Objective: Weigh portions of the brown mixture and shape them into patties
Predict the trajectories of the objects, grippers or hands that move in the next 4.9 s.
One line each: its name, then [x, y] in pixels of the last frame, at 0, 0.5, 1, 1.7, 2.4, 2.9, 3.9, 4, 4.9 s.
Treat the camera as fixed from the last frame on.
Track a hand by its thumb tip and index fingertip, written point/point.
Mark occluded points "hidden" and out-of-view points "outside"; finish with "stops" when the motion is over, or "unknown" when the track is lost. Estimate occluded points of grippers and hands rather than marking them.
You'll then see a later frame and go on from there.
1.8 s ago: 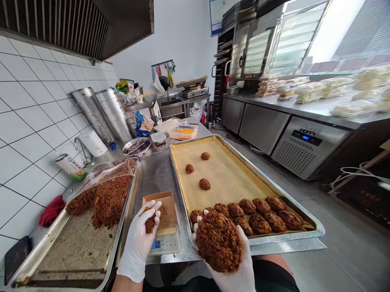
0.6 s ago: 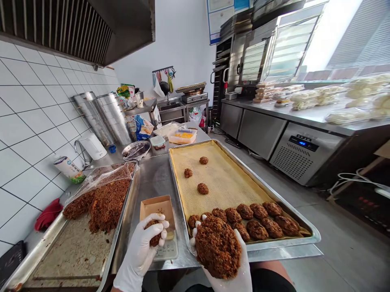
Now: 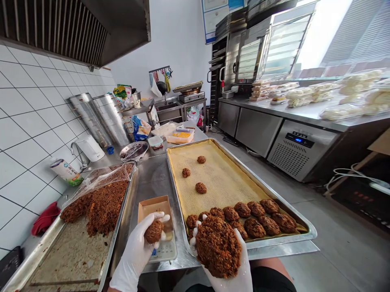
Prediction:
large lump of brown mixture: [218, 246] [220, 247] [238, 247] [222, 251] [205, 267] [205, 252] [215, 251] [215, 249] [196, 256]
small brown patty: [154, 231] [156, 234] [175, 206] [187, 181] stops
left hand: [154, 213]/[160, 216] [170, 227]/[167, 226] [189, 194]/[190, 201] [227, 228]/[226, 221] [202, 230]/[199, 244] [194, 227]/[195, 219] [154, 205]/[157, 205] [148, 204]/[152, 202] [182, 243]/[175, 259]
right hand: [233, 228]/[214, 216] [235, 228]/[212, 216] [255, 230]/[232, 216] [233, 227]/[227, 212] [207, 229]/[199, 229] [209, 237]/[199, 219] [220, 229]/[210, 226] [219, 229]/[210, 227] [199, 236]/[191, 227]

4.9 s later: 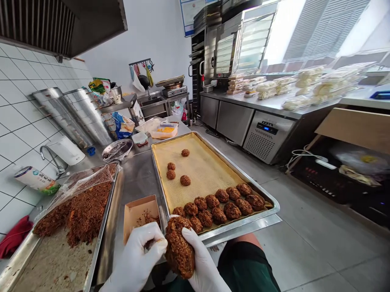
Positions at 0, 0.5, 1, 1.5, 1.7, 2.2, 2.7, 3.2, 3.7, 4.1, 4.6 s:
large lump of brown mixture: [180, 247] [182, 253] [182, 248] [182, 246] [182, 247] [183, 252] [184, 253] [187, 254] [187, 251] [205, 241] [199, 236]
left hand: [165, 238]/[159, 254] [169, 255]/[175, 262] [148, 232]/[152, 245] [142, 230]/[151, 221] [158, 236]/[157, 224] [164, 241]/[158, 225] [169, 239]/[163, 233] [172, 238]/[167, 220] [128, 223]/[144, 212] [118, 213]/[124, 204] [139, 217]/[140, 211]
right hand: [182, 227]/[175, 220] [181, 232]/[174, 222] [183, 224]/[173, 225] [184, 223]/[176, 222] [184, 224]/[177, 223] [184, 227]/[175, 225] [185, 228]/[173, 224] [190, 229]/[177, 222] [191, 226]/[176, 218] [210, 217]/[192, 208] [205, 213]/[188, 206]

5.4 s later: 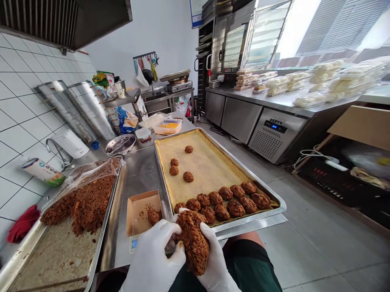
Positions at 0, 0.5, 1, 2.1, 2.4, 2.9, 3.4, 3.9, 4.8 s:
large lump of brown mixture: [193, 242] [193, 237] [189, 240] [201, 230] [199, 229] [199, 229] [190, 232] [190, 232] [189, 238]
small brown patty: [155, 217] [155, 217] [155, 217] [154, 217] [150, 208] [145, 209] stops
left hand: [175, 246]/[184, 238] [174, 238]/[184, 225] [172, 240]/[182, 239] [150, 211]/[153, 205] [151, 212]/[154, 205] [135, 204]/[137, 198] [133, 210]/[137, 204] [159, 228]/[164, 224] [163, 231]/[166, 226]
right hand: [199, 221]/[186, 212] [197, 214]/[185, 209] [191, 215]/[177, 214] [203, 209]/[188, 207] [201, 209]/[187, 207] [202, 210]/[186, 207] [192, 211]/[181, 209] [195, 212]/[181, 208] [195, 214]/[181, 211]

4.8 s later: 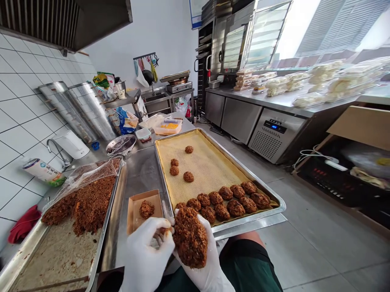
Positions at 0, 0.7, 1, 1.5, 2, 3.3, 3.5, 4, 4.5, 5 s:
large lump of brown mixture: [190, 238] [199, 231] [199, 231] [195, 233] [196, 234] [192, 233] [194, 233] [194, 232] [193, 231] [190, 230]
small brown patty: [146, 209] [147, 210] [147, 210] [147, 210] [148, 210] [130, 241] [132, 248] [124, 234] [127, 241] [125, 231]
left hand: [164, 231]/[167, 226] [140, 208]/[145, 203] [123, 207]/[125, 204] [133, 208]/[136, 202] [152, 212]/[153, 201] [131, 217]/[134, 226] [128, 214]/[133, 233] [125, 212]/[129, 222] [132, 217]/[132, 226] [121, 216]/[130, 211]

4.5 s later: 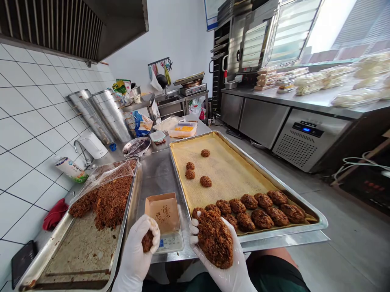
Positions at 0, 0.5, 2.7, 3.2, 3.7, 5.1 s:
large lump of brown mixture: [215, 239] [211, 238] [198, 201] hidden hidden [285, 208]
small brown patty: [147, 241] [146, 231] hidden [162, 221] [188, 197] [222, 173]
left hand: [152, 219]/[152, 227] [142, 217]/[150, 213] unknown
right hand: [217, 219]/[203, 214] [214, 218]/[201, 215] [200, 187]/[189, 178] unknown

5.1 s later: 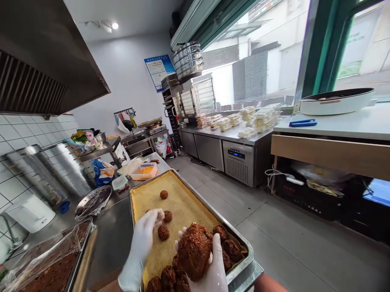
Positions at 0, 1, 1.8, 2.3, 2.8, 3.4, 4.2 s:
large lump of brown mixture: [195, 251] outside hidden hidden hidden outside outside
left hand: [162, 213]/[163, 211] outside unknown
right hand: [206, 241]/[197, 231] outside unknown

